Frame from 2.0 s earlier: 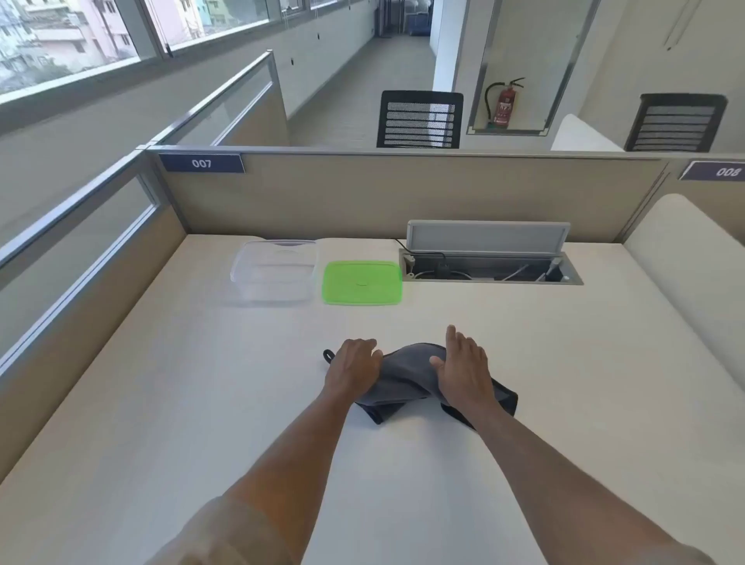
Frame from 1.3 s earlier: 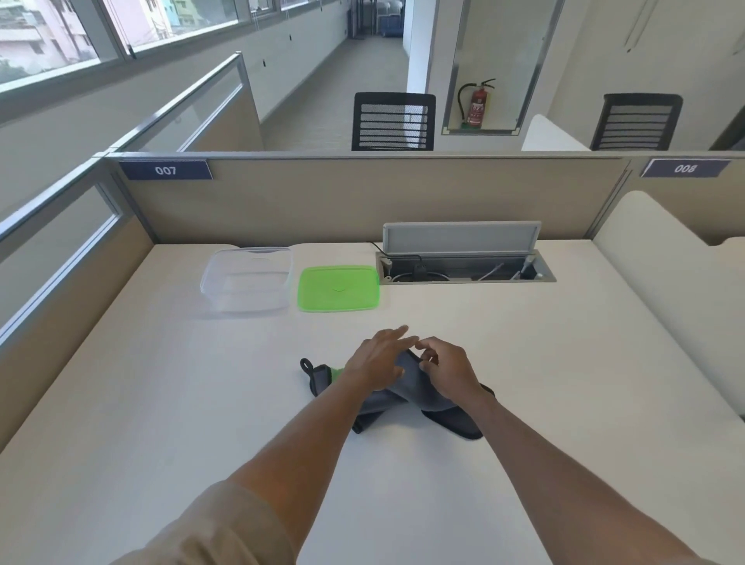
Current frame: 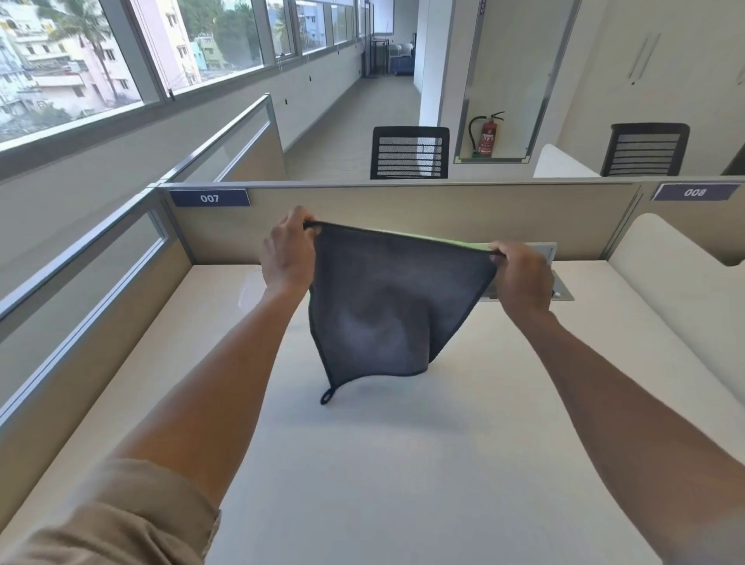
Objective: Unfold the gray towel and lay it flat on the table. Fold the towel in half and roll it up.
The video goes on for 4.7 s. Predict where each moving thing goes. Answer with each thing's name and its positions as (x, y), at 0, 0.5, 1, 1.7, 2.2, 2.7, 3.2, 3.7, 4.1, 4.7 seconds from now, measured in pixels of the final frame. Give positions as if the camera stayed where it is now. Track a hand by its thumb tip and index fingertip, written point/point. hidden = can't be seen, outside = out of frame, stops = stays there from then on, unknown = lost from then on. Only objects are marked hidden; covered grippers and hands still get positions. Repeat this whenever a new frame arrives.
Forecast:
gray and green towel: (384, 301) (395, 329) (371, 415) (370, 396) (370, 396) (360, 393) (371, 394) (371, 390) (386, 386) (415, 391)
left hand: (313, 227)/(310, 227) (293, 316)/(294, 306) (276, 427)/(283, 420) (290, 361)/(292, 357) (293, 359)/(295, 355) (283, 358)/(274, 376) (301, 368)/(288, 372) (301, 355)/(288, 356) (335, 334)/(323, 320) (429, 345)/(423, 322)
right hand: (502, 257)/(492, 248) (517, 342)/(502, 321) (486, 459)/(477, 451) (453, 360)/(457, 367) (456, 364)/(454, 367) (431, 364)/(432, 357) (286, 444)/(302, 415) (301, 443)/(299, 425) (342, 400)/(337, 396) (433, 417)/(437, 425)

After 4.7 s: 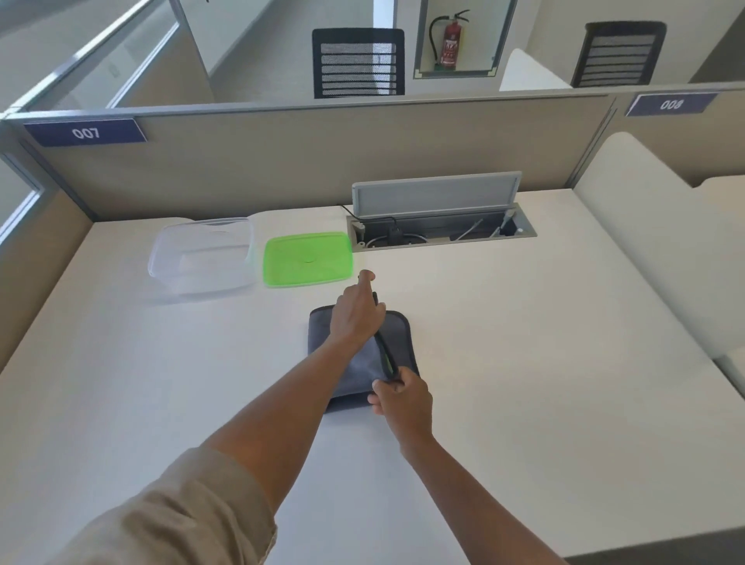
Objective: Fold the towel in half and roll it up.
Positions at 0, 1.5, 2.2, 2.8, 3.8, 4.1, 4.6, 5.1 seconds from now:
gray and green towel: (364, 359) (369, 356) (366, 354) (367, 342) (373, 327) (378, 327) (366, 328) (363, 330)
left hand: (379, 305)/(372, 279) (330, 410)/(339, 372) (309, 392)/(337, 374) (310, 359)/(316, 362) (355, 330)/(356, 317) (373, 346)/(368, 317) (357, 328)/(353, 304) (324, 329)/(304, 325)
right hand: (384, 386)/(389, 395) (418, 399)/(399, 378) (420, 384)/(402, 379) (409, 347)/(410, 340) (399, 308)/(406, 311) (399, 307)/(407, 302) (378, 325)/(380, 304) (386, 325)/(410, 310)

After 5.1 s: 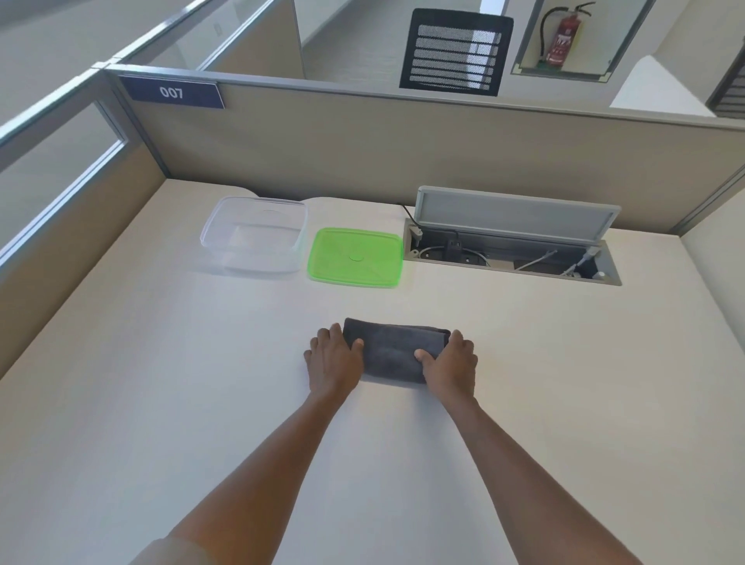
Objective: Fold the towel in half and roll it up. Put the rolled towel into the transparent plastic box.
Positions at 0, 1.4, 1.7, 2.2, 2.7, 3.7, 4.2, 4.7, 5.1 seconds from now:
gray and green towel: (395, 351) (360, 336) (320, 307) (240, 208) (242, 207) (248, 231) (245, 226) stops
left hand: (354, 339)/(335, 329) (323, 325)/(327, 330) (281, 293)/(288, 300) (215, 203)/(215, 214) (218, 199)/(208, 212) (227, 228)/(227, 204) (230, 215)/(229, 194) (295, 243)/(303, 245) (315, 275)/(330, 268)
right hand: (421, 352)/(451, 340) (391, 335)/(398, 331) (346, 308)/(354, 299) (277, 214)/(286, 210) (278, 214)/(296, 215) (294, 231)/(296, 213) (280, 226)/(289, 204) (339, 237)/(335, 225) (382, 271)/(373, 257)

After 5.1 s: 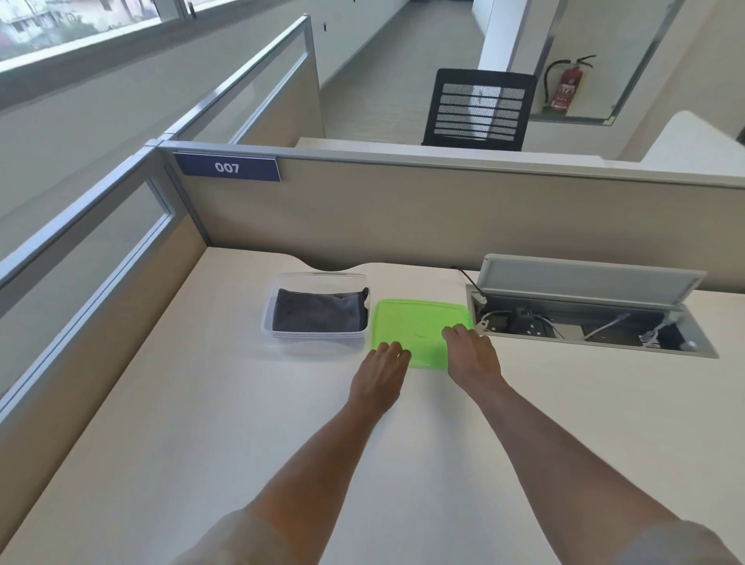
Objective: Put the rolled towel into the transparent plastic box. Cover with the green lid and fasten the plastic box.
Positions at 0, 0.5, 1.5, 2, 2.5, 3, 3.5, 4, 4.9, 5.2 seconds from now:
green plastic lid: (421, 333) (421, 336) (420, 283) (363, 266) (318, 296) (324, 303) stops
left hand: (392, 364)/(405, 353) (389, 359)/(399, 360) (376, 301)/(372, 279) (304, 283)/(299, 257) (265, 303)/(258, 293) (273, 309)/(263, 303) (273, 310)/(262, 290) (270, 314)/(269, 285) (287, 305)/(270, 284) (286, 306)/(268, 285)
right hand: (463, 355)/(449, 338) (454, 361)/(455, 351) (476, 290)/(481, 284) (407, 254)/(427, 237) (358, 288)/(370, 275) (363, 296)/(371, 281) (364, 293)/(369, 278) (365, 303)/(370, 273) (365, 291)/(369, 272) (368, 291)/(370, 273)

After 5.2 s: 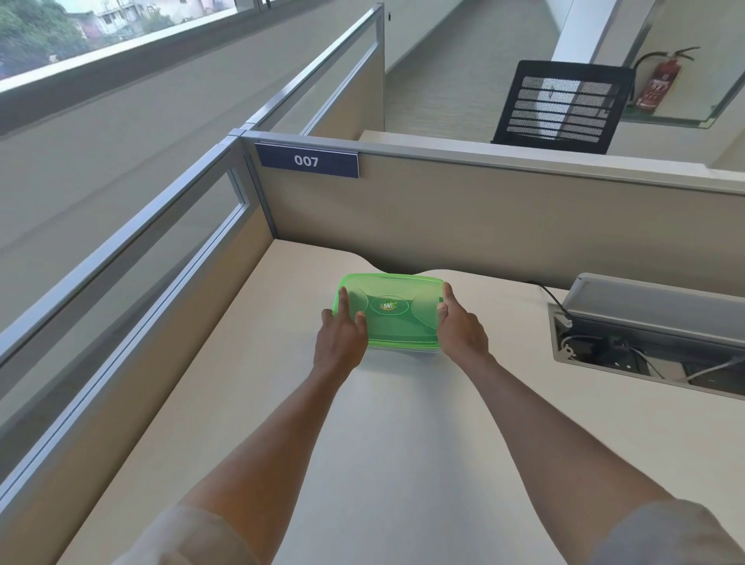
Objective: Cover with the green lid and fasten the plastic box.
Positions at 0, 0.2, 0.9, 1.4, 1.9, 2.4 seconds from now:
left hand: (358, 311)/(339, 287) (357, 312)/(334, 290) (362, 310)/(338, 286) (362, 302)/(346, 273) (363, 298)/(345, 271) (379, 296)/(367, 267)
right hand: (446, 304)/(448, 283) (444, 306)/(449, 286) (444, 307)/(449, 288) (431, 301)/(443, 279) (430, 300)/(441, 277) (409, 296)/(427, 273)

